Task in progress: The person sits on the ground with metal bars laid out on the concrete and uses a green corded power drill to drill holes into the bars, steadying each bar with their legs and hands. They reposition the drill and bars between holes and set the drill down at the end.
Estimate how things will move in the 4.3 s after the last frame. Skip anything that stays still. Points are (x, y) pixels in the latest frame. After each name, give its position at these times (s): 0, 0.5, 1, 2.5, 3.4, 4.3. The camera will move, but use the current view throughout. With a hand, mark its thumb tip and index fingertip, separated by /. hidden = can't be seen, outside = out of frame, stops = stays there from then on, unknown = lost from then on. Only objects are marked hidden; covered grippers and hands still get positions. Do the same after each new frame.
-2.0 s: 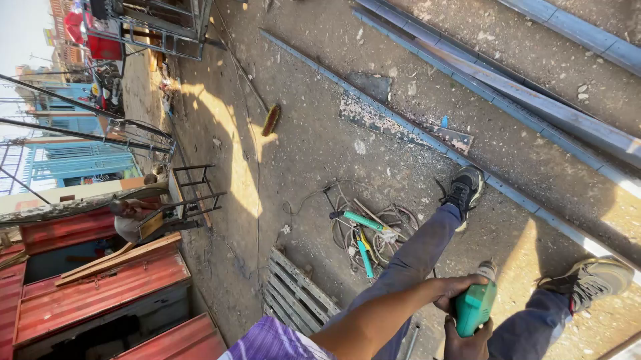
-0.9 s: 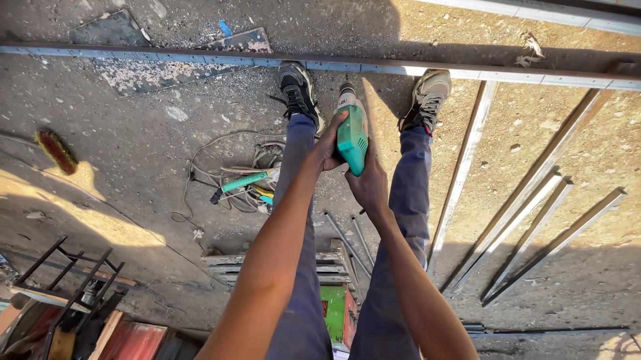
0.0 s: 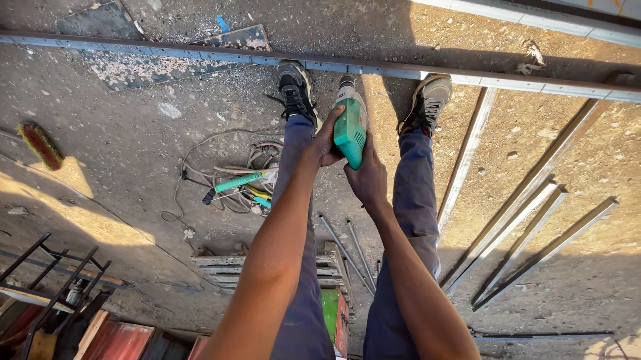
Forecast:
green corded power drill: (350, 123) (351, 121) (349, 117) (343, 111) (344, 107) (347, 101)
left hand: (344, 107)/(362, 116) (342, 104)/(355, 112) (327, 109)/(334, 110) (334, 110)/(344, 105) (335, 103)/(342, 104) (339, 98)/(346, 96)
right hand: (350, 166)/(369, 130) (353, 163)/(371, 127) (350, 166)/(364, 124) (359, 151)/(359, 115) (356, 146)/(357, 112) (360, 138)/(360, 108)

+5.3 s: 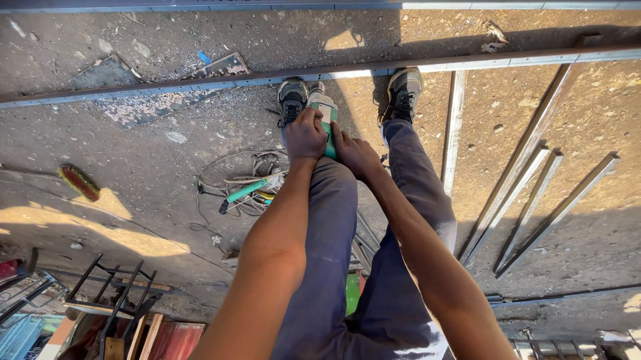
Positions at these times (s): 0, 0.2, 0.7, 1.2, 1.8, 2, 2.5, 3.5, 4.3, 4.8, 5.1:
left hand: (311, 120)/(320, 117) (300, 118)/(311, 115) (304, 119)/(313, 115) (302, 117)/(312, 115) (309, 122)/(316, 121) (305, 120)/(315, 118) (305, 118)/(315, 117) (307, 117)/(315, 115) (301, 119)/(310, 115) (298, 119)/(307, 116) (291, 115)/(295, 114)
right hand: (341, 153)/(334, 121) (332, 155)/(326, 120) (330, 155)/(327, 121) (326, 160)/(323, 122) (330, 161)/(329, 123) (331, 159)/(329, 122) (330, 159)/(328, 120) (333, 158)/(329, 121) (335, 155)/(326, 121) (336, 154)/(323, 125) (334, 157)/(317, 128)

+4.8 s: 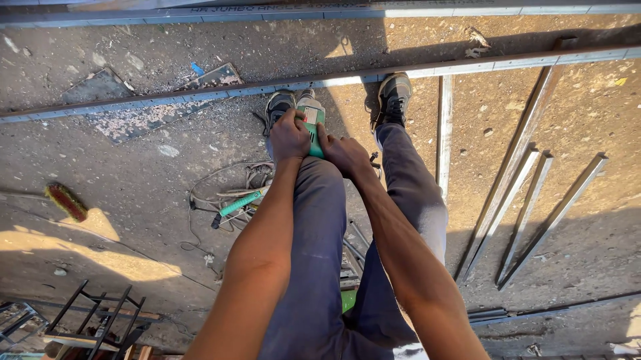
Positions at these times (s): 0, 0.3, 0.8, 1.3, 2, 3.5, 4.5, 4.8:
green corded power drill: (311, 122) (307, 123) (330, 152) (345, 132) (339, 129) (346, 122) stops
left hand: (294, 120)/(302, 117) (287, 116)/(291, 115) (332, 136)/(336, 146) (352, 116)/(351, 127) (350, 116)/(344, 120) (356, 119)/(322, 110) (340, 112)/(338, 112) (340, 105)/(342, 105)
right hand: (334, 153)/(320, 124) (331, 156)/(314, 126) (342, 194)/(346, 154) (354, 168)/(365, 133) (345, 167)/(357, 131) (358, 162)/(364, 124) (353, 163)/(356, 126) (354, 159)/(357, 119)

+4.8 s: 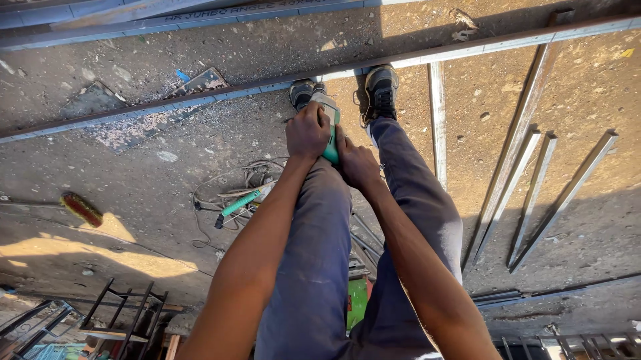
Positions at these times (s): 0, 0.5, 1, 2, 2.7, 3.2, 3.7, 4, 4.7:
left hand: (319, 112)/(322, 111) (309, 121)/(317, 119) (306, 132)/(315, 126) (310, 133)/(320, 128) (321, 128)/(330, 125) (318, 130)/(328, 127) (319, 129)/(325, 124) (329, 127)/(331, 124) (322, 126)/(326, 122)
right hand: (339, 162)/(338, 123) (329, 165)/(331, 132) (329, 177)/(333, 140) (334, 176)/(337, 139) (341, 173)/(346, 134) (339, 173)/(344, 136) (342, 172)/(343, 136) (346, 169)/(345, 135) (349, 164)/(343, 131)

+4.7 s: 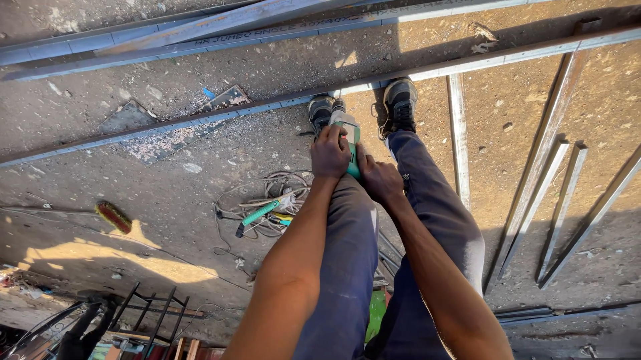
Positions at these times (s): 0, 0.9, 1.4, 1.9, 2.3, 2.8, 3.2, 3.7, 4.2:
left hand: (340, 138)/(344, 135) (319, 137)/(326, 134) (325, 138)/(331, 136) (327, 134)/(333, 133) (333, 133)/(340, 131) (326, 131)/(334, 129) stops
right hand: (367, 175)/(360, 143) (352, 171)/(346, 140) (356, 174)/(350, 143) (349, 174)/(351, 141) (355, 173)/(357, 139) stops

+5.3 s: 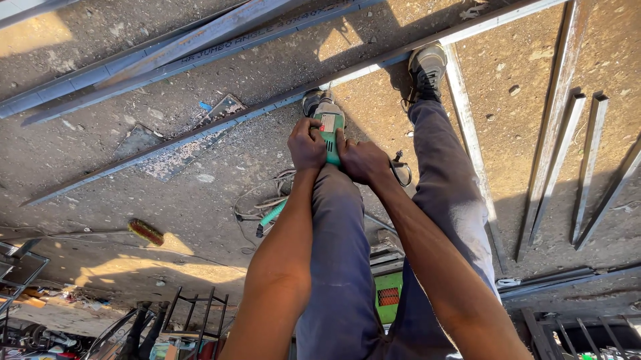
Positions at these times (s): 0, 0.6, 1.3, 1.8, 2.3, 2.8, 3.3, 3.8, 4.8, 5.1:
green corded power drill: (330, 130) (329, 129) (330, 134) (331, 137) (354, 158) (377, 133) (376, 125) (379, 125) (371, 122) (365, 122)
left hand: (311, 131)/(319, 126) (310, 130)/(317, 126) (313, 131)/(319, 129) (314, 133)/(319, 130) (333, 147)/(331, 139) (373, 115)/(380, 121) (376, 108)/(381, 110) (378, 109)/(383, 110) (368, 103)/(376, 105) (362, 102)/(371, 105)
right hand: (349, 156)/(341, 132) (352, 154)/(340, 130) (357, 161)/(342, 136) (360, 161)/(344, 138) (366, 194)/(369, 159) (390, 175)/(398, 137) (392, 165)/(398, 128) (392, 164)/(400, 128) (387, 160)/(391, 124) (379, 160)/(385, 124)

